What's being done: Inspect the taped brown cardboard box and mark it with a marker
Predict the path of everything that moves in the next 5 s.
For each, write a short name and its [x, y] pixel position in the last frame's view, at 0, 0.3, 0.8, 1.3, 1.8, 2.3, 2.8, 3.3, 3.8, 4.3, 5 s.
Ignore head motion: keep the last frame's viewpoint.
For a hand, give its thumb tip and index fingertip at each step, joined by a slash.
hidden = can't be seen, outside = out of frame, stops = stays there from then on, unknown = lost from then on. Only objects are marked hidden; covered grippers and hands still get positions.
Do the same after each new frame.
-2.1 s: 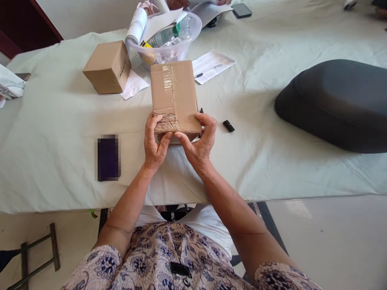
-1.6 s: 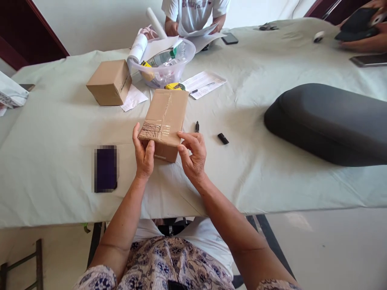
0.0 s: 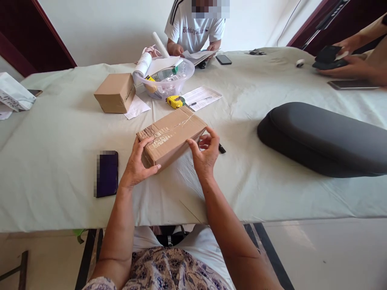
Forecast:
taped brown cardboard box: [172, 137] [172, 139] [166, 137] [154, 128] [157, 127] [161, 132] [163, 130] [162, 129] [167, 136] [168, 135] [165, 133]
left hand: [159, 165]/[153, 140] [153, 163]/[147, 136] [140, 146]/[137, 132] [120, 146]/[118, 131] [124, 144]/[115, 129] [140, 144]/[132, 136] [163, 151]/[134, 138] [162, 151]/[133, 139] [152, 146]/[135, 138] [141, 145]/[135, 138] [139, 145]/[138, 134]
right hand: [187, 138]/[204, 129] [206, 132]/[204, 135] [199, 135]/[199, 139] [187, 139]/[188, 140] [193, 137]/[193, 141] [194, 136]/[196, 145] [171, 147]/[195, 140] [172, 145]/[194, 138] [195, 139]/[198, 143] [182, 144]/[197, 131] [194, 140]/[201, 125]

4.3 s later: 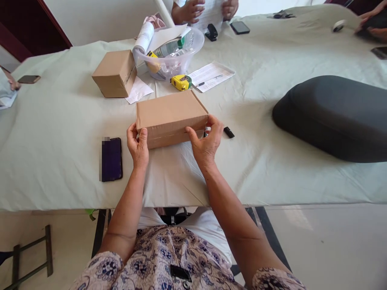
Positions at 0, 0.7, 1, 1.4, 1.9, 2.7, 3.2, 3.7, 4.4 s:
taped brown cardboard box: [171, 118] [169, 116] [168, 115] [169, 114] [171, 111] [170, 111] [167, 109] [168, 109] [165, 112]
left hand: [143, 129]/[137, 123] [141, 129]/[139, 118] [140, 127]/[138, 117] [149, 129]/[144, 120] [146, 128]/[150, 121] [149, 130]/[149, 125] [161, 137]/[168, 132] [152, 130]/[145, 121] [150, 129]/[143, 124]
right hand: [187, 127]/[204, 114] [200, 123]/[209, 106] [187, 128]/[203, 109] [187, 126]/[202, 111] [168, 143]/[173, 127] [160, 150]/[160, 140] [181, 137]/[183, 126] [171, 135]/[191, 114] [182, 128]/[184, 118]

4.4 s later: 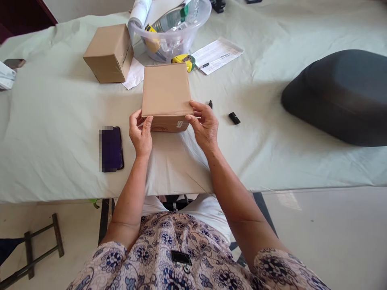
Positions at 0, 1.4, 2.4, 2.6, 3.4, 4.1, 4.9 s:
taped brown cardboard box: [167, 97] [169, 92] [178, 92] [182, 93] [173, 96] [170, 93] [170, 93]
black marker pen: [210, 106] [210, 106] [210, 106] [210, 106] [210, 106] [210, 106] [206, 114]
left hand: [150, 116]/[143, 111] [149, 126]/[148, 126] [159, 119]/[149, 116] [160, 121]/[148, 113] [152, 118]/[144, 111] [141, 132]/[144, 117] [106, 144]/[103, 140]
right hand: [185, 114]/[187, 103] [186, 125]/[187, 124] [200, 112]/[196, 104] [204, 111]/[200, 109] [192, 119]/[193, 114] [190, 123]/[191, 117] [204, 120]/[201, 119]

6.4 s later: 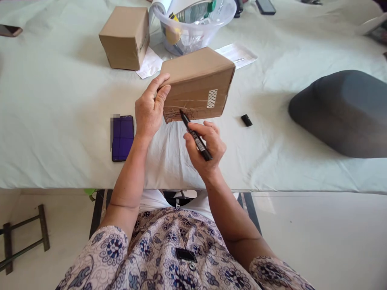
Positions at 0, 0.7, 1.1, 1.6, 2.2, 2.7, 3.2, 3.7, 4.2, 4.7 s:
taped brown cardboard box: [197, 85] [195, 92] [197, 90] stops
black marker pen: [195, 135] [268, 121] [224, 110] [220, 109] stops
smartphone with dark purple screen: [123, 138] [123, 138] [123, 138] [120, 139] [138, 136] [151, 144] [181, 138] [182, 141] [177, 140] [122, 140]
left hand: [170, 85]/[169, 77] [176, 98]/[177, 89] [183, 107]/[179, 94] [105, 139]/[104, 140] [124, 130]/[124, 130] [140, 144]/[134, 142] [167, 140]/[164, 139] [167, 144]/[165, 142] [160, 142]/[157, 140] [109, 136]/[107, 138]
right hand: [187, 135]/[186, 129] [268, 121]/[261, 113] [214, 114]/[218, 105] [209, 116]/[211, 107] [237, 100]/[238, 95] [266, 104]/[244, 104] [184, 166]/[185, 156] [184, 169]/[182, 155] [183, 169]/[180, 146] [241, 114]/[226, 113]

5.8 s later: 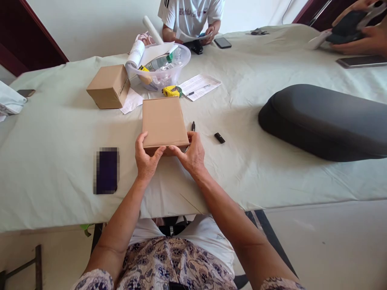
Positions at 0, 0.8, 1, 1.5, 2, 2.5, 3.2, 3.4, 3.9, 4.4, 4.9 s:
taped brown cardboard box: [164, 126] [159, 124] [157, 124] [155, 122] [168, 122] [167, 121] [176, 126] [176, 129] [161, 138] [151, 131] [168, 131]
left hand: [163, 146]/[146, 133] [154, 144]/[141, 135] [150, 144]/[139, 135] [142, 144]/[135, 135] [139, 142]/[143, 137] [172, 153]/[137, 134] [164, 156]/[142, 133] [161, 158]/[139, 131] [133, 145]/[127, 132] [120, 141]/[122, 135] [154, 145]/[138, 138]
right hand: [169, 145]/[183, 137] [181, 140]/[179, 133] [180, 140]/[178, 132] [180, 140]/[181, 131] [189, 144]/[187, 131] [173, 148]/[175, 139] [184, 139]/[208, 119] [210, 127]/[213, 124] [196, 131]/[193, 131] [188, 137]/[186, 129] [186, 137]/[198, 129]

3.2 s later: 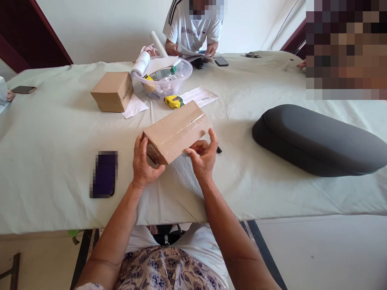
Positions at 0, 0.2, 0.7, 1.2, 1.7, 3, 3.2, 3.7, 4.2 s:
taped brown cardboard box: [177, 133] [177, 136] [162, 144] [152, 136] [168, 137] [165, 132] [166, 131] [164, 131] [168, 131]
left hand: [164, 161]/[144, 138] [161, 163]/[141, 135] [135, 149]/[129, 135] [122, 144]/[124, 138] [155, 150]/[140, 142] [147, 148]/[137, 139] [145, 151]/[138, 141] [140, 156]/[139, 155] [151, 151]/[136, 146]
right hand: [185, 146]/[207, 128] [209, 136]/[212, 134] [197, 140]/[193, 139] [189, 145]/[187, 137] [186, 144]/[198, 137] [193, 142]/[193, 143] [192, 145]/[192, 145] [190, 153]/[189, 153] [183, 147]/[195, 144]

